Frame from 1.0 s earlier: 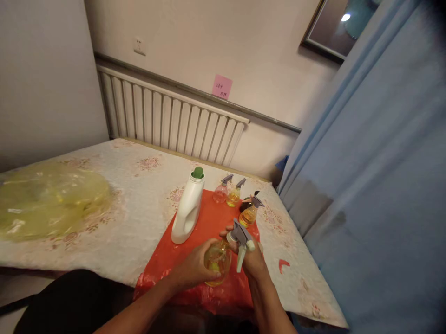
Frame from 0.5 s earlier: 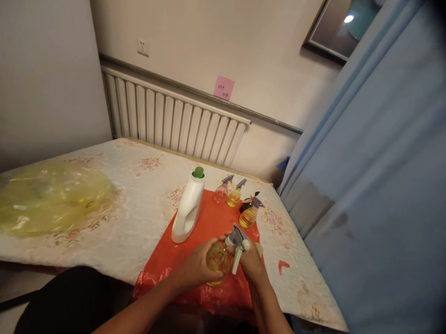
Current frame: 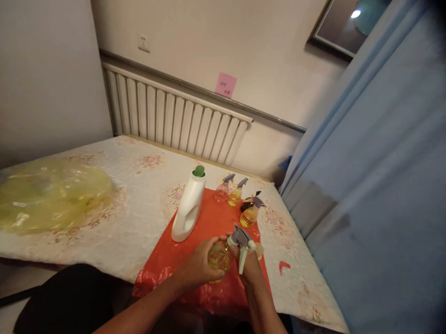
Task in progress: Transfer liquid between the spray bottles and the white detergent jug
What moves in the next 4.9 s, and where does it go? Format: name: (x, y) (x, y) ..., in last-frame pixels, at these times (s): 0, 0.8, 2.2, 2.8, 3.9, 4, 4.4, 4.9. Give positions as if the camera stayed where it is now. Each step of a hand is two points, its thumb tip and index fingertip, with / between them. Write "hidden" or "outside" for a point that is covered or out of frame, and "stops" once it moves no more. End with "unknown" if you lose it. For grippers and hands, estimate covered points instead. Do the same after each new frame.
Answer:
clear round spray bottle with yellow liquid: (220, 257) (217, 249) (212, 254) (213, 253) (209, 252) (210, 251) (212, 252) (213, 253)
grey trigger spray head with dip tube: (240, 239) (229, 237) (217, 238) (217, 236) (218, 233) (218, 233) stops
left hand: (222, 273)/(224, 238) (219, 258)/(218, 237) (213, 246)/(216, 242) (209, 240)/(211, 241) (211, 250)/(211, 238) (214, 247)/(215, 237) (215, 246)/(218, 240) (216, 247)/(218, 240)
right hand: (227, 245)/(228, 235) (221, 240)/(221, 233) (214, 245)/(214, 238) (220, 245)/(222, 224) (216, 241)/(220, 242) (217, 242)/(220, 242) (216, 246)/(215, 239) (220, 245)/(216, 242)

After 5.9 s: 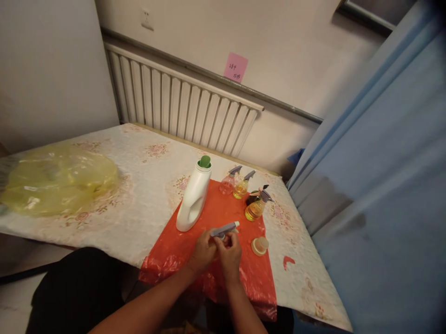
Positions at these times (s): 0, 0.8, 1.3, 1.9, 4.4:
clear round spray bottle with yellow liquid: (215, 249) (215, 250) (215, 250) (213, 248) (232, 200)
grey trigger spray head with dip tube: (224, 230) (223, 231) (224, 231) (224, 230) (242, 186)
left hand: (220, 240)/(222, 234) (220, 240)/(221, 234) (219, 241)/(222, 236) (220, 244)/(220, 233) (234, 207)/(232, 200)

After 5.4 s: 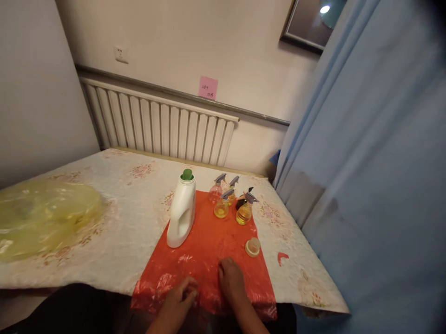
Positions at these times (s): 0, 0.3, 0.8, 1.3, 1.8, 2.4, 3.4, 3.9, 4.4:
white detergent jug with green spout: (182, 210) (182, 210) (182, 210) (182, 210) (182, 210) (182, 210) (177, 210) (169, 206) (169, 215)
left hand: (197, 290)/(200, 290) (196, 277)/(193, 250) (190, 259)/(193, 233) (191, 261)/(193, 235) (190, 263)/(196, 238) (174, 239)/(171, 230) (175, 226)/(181, 217) unknown
right hand: (224, 268)/(220, 270) (224, 268)/(225, 247) (228, 264)/(233, 236) (226, 267)/(231, 237) (226, 266)/(229, 238) (213, 245)/(207, 234) (181, 185)/(181, 177) (175, 184)/(178, 174) (165, 189)/(172, 184)

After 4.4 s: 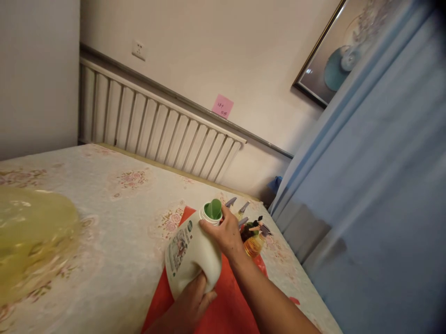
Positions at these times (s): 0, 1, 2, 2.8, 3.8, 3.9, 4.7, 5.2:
clear round spray bottle with yellow liquid: hidden hidden (229, 239) (229, 249) outside outside outside outside
grey trigger spray head with dip tube: (242, 222) (242, 222) (241, 224) (244, 230) (280, 301) (284, 304) (282, 283) (323, 288)
white detergent jug with green spout: (194, 254) (194, 262) (198, 259) (198, 260) (207, 260) stops
left hand: (209, 290)/(215, 268) (212, 301)/(210, 305) (211, 301)/(214, 295) (207, 303)/(209, 289) (284, 321)/(278, 297) (290, 326)/(284, 309) (288, 304)/(278, 284) (333, 316)/(319, 290)
right hand: (202, 221)/(208, 214) (200, 232)/(205, 226) (230, 242)/(239, 235) (230, 248)/(239, 238) outside/(263, 311) outside/(265, 315) outside/(258, 317) outside/(259, 315)

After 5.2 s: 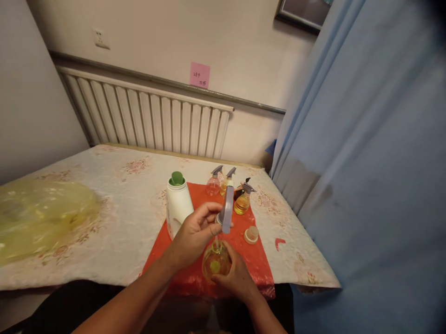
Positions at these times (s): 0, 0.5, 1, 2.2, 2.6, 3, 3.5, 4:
clear round spray bottle with yellow liquid: (216, 263) (217, 263) (217, 263) (216, 261) (216, 241) (210, 203) (197, 180) (192, 177)
grey trigger spray head with dip tube: (226, 210) (229, 211) (229, 211) (170, 202) (141, 224) (136, 212) (141, 207) (138, 209)
left hand: (225, 225)/(225, 212) (227, 227)/(227, 213) (226, 226)/(228, 213) (176, 210)/(175, 204) (146, 230)/(146, 224) (141, 218)/(140, 213) (144, 213)/(144, 209) (140, 216)/(141, 211)
right hand: (215, 278)/(217, 243) (216, 277)/(219, 240) (216, 276)/(219, 240) (216, 274)/(220, 239) (216, 251)/(218, 222) (208, 212)/(210, 189) (198, 188)/(194, 169) (196, 184)/(188, 166)

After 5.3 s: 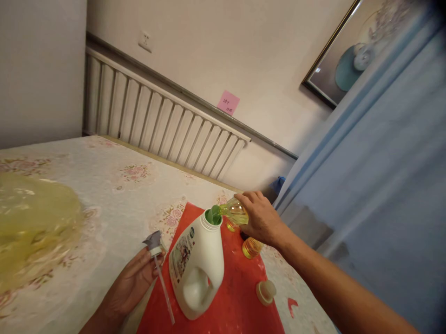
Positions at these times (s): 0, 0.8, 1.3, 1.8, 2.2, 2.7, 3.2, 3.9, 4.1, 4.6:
right hand: (243, 222)/(234, 197) (248, 221)/(236, 196) (249, 220)/(237, 195) (249, 219)/(237, 194) (250, 218)/(236, 194) (251, 217)/(236, 194) (251, 216)/(235, 193) (249, 214)/(233, 192) stops

